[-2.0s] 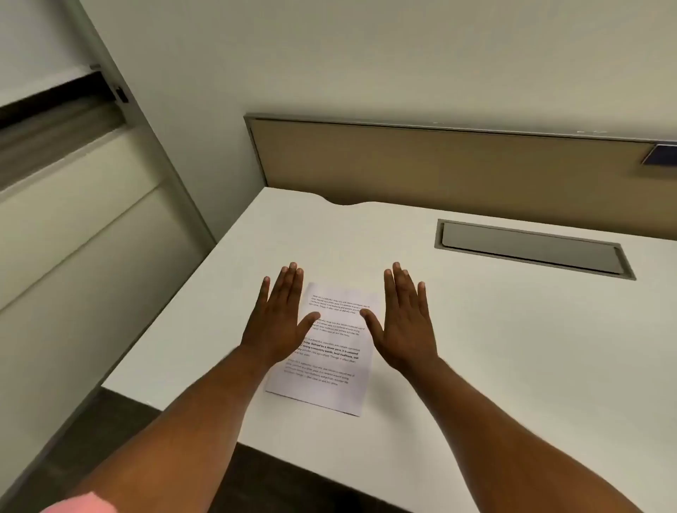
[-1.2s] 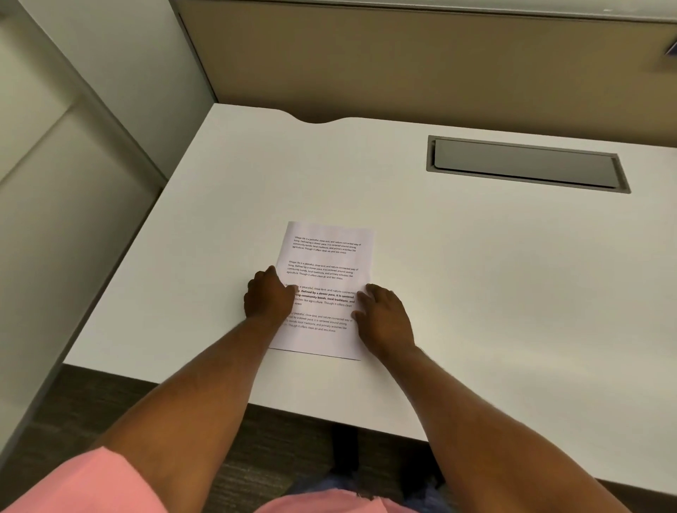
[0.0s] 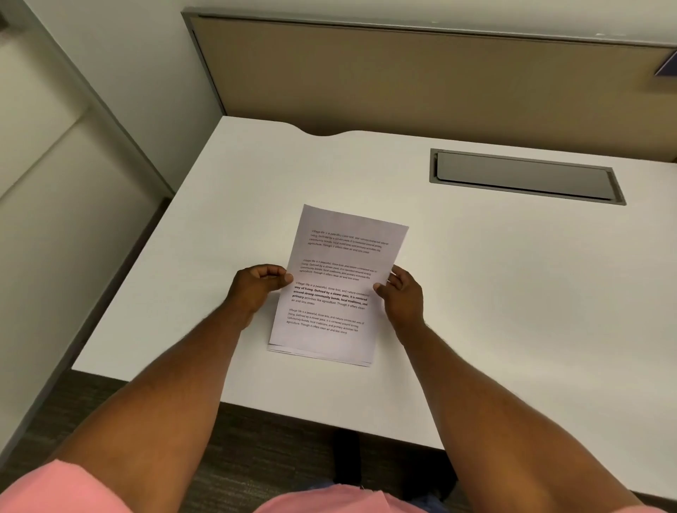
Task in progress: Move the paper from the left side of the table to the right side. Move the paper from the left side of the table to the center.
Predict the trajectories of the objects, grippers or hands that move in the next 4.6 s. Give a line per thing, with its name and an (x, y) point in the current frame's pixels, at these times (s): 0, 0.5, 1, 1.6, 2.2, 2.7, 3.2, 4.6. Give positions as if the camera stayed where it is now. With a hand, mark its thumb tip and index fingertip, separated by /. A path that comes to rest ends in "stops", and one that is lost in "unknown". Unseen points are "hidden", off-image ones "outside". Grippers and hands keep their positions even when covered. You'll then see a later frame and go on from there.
printed white paper sheet: (334, 286) (368, 268) (468, 260) (597, 277) (639, 288) stops
left hand: (292, 280)/(287, 275) (322, 263)/(318, 256) (420, 260)/(412, 250) (550, 278)/(541, 266) (601, 284)/(588, 272) (608, 281)/(583, 250) (585, 285)/(561, 245) (316, 280)/(290, 258)
right hand: (377, 289)/(387, 272) (420, 269)/(427, 262) (516, 270)/(517, 265) (647, 279)/(653, 272) outside outside (652, 297)/outside (372, 297)/(386, 286)

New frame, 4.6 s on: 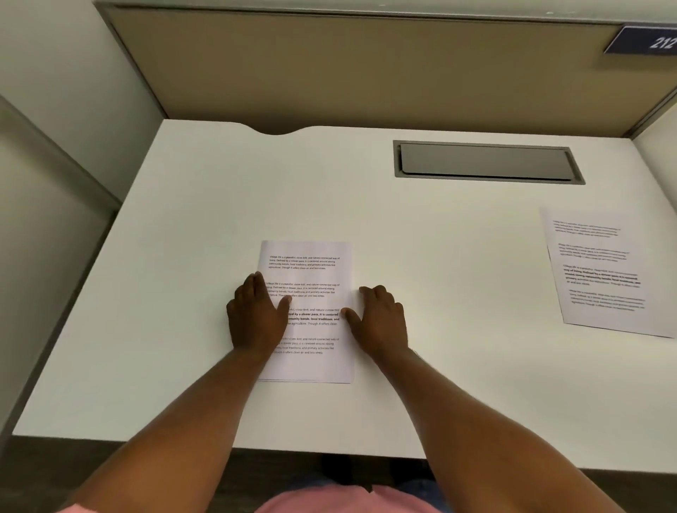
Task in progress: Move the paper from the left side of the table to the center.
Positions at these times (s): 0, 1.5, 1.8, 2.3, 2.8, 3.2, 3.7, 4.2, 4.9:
printed white paper sheet: (304, 308) (338, 279) (348, 269) (426, 249) (479, 247) (484, 246) (484, 252) stops
left hand: (286, 298)/(256, 276) (290, 275)/(285, 267) (300, 264)/(295, 257) (381, 243)/(378, 233) (437, 240)/(434, 231) (443, 242)/(440, 235) (445, 245)/(441, 238) (444, 247)/(423, 221) (342, 281)/(318, 246)
right hand: (347, 309)/(361, 294) (388, 286)/(388, 269) (400, 275)/(400, 262) (478, 251)/(482, 239) (526, 246)/(528, 236) (529, 243)/(529, 232) (536, 249)/(532, 236) (514, 258)/(533, 229) (409, 282)/(433, 243)

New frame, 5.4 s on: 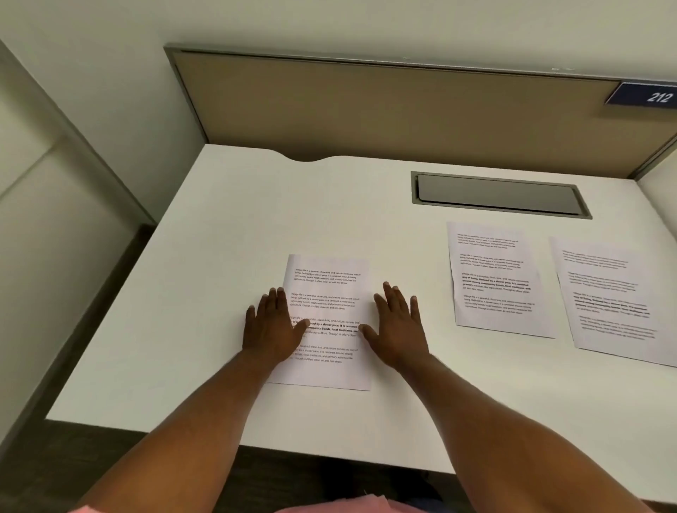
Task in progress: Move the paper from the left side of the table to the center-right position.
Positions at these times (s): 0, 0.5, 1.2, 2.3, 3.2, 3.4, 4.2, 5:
printed white paper sheet: (322, 319) (321, 320) (330, 303) (386, 266) stops
left hand: (307, 318)/(277, 288) (298, 311)/(275, 303) (301, 290)/(303, 279) (351, 247)/(347, 250) (350, 252)/(344, 251) (350, 246)/(340, 242) (406, 262)/(385, 226) (482, 280)/(450, 250)
right hand: (363, 323)/(380, 295) (355, 334)/(367, 308) (382, 308)/(401, 289) (428, 270)/(431, 263) (428, 268)/(431, 259) (427, 267)/(433, 257) (459, 286)/(491, 254) (531, 288)/(553, 260)

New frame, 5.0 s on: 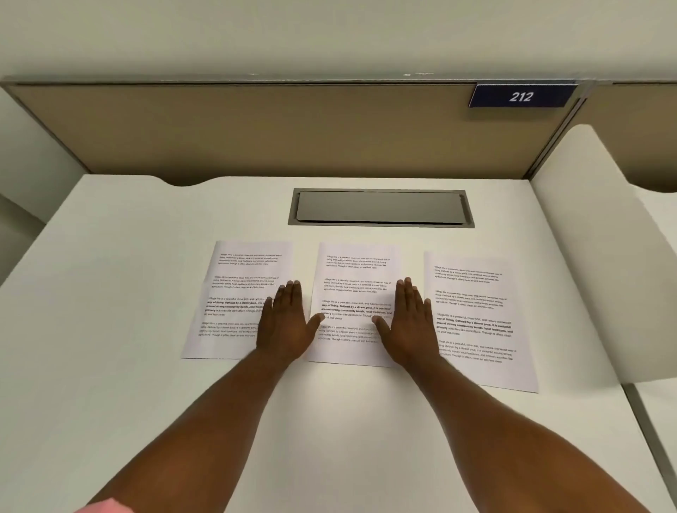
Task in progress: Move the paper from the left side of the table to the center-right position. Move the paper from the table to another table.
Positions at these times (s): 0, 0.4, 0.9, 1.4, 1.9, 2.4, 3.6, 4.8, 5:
printed white paper sheet: (357, 301) (357, 301) (355, 304) (353, 300) (367, 301) (455, 347) outside outside outside
left hand: (320, 312)/(293, 281) (322, 299)/(292, 282) (321, 299)/(313, 290) (314, 299)/(313, 287) (321, 304)/(323, 283) (393, 336)/(398, 308) outside outside outside
right hand: (378, 316)/(403, 283) (391, 303)/(414, 275) (394, 304)/(414, 274) (396, 301)/(410, 293) (419, 324)/(421, 311) (513, 397)/(519, 377) outside outside outside

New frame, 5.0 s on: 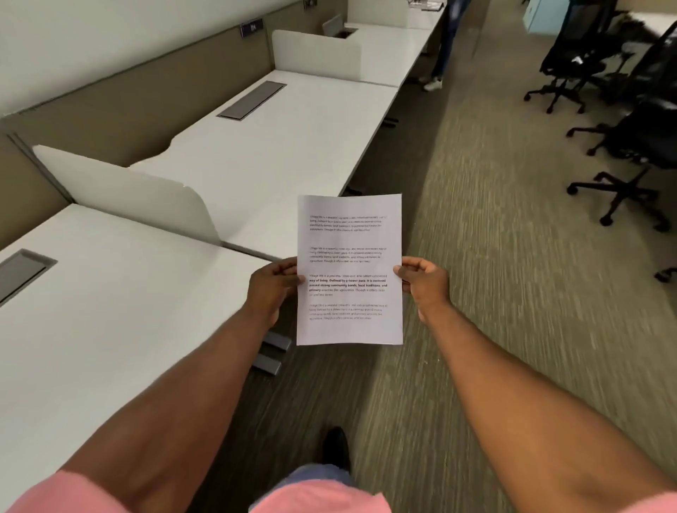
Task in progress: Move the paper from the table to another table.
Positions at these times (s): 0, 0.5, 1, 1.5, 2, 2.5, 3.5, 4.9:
printed white paper sheet: (350, 270) (363, 161) (355, 122) (333, 115) (316, 125) (317, 133) stops
left hand: (302, 284)/(301, 267) (333, 165)/(330, 154) (339, 132)/(333, 124) (326, 124)/(319, 116) (314, 127)/(308, 127) (312, 133)/(307, 133) (322, 126)/(304, 129) (363, 179)/(354, 193)
right hand: (396, 272)/(398, 264) (394, 155)/(396, 148) (376, 110)/(375, 106) (346, 101)/(345, 97) (327, 110)/(324, 107) (327, 117)/(323, 115) (330, 111)/(321, 105) (344, 162)/(308, 152)

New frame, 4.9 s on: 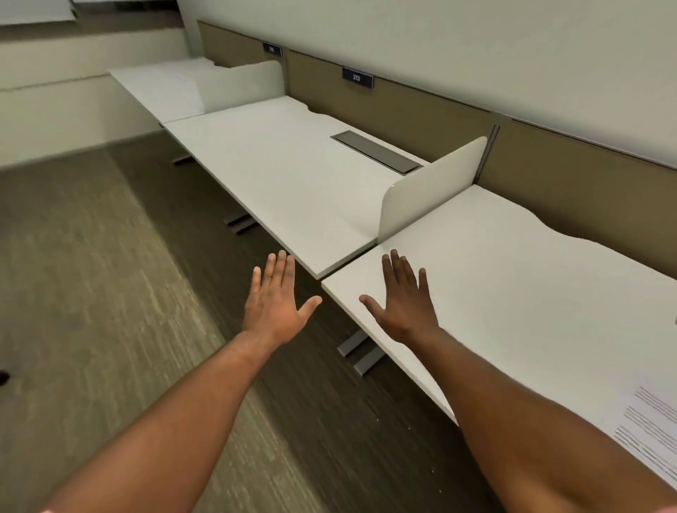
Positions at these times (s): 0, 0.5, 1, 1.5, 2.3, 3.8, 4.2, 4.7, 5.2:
printed white paper sheet: hidden hidden (208, 98) (208, 98) (208, 98) (208, 98) (211, 97) (211, 93) (208, 78)
left hand: (313, 293)/(281, 254) (168, 233)/(129, 207) (98, 159)/(60, 141) (72, 108)/(45, 93) (112, 62)/(101, 50) (202, 91)/(203, 91) (208, 91)/(208, 93) (207, 87)/(208, 88) (198, 73)/(201, 72)
right hand: (361, 292)/(384, 253) (214, 216)/(230, 183) (132, 148)/(142, 124) (94, 104)/(105, 87) (135, 66)/(146, 56) (204, 97)/(217, 98) (205, 99)/(217, 99) (209, 98)/(221, 97) (208, 85)/(213, 86)

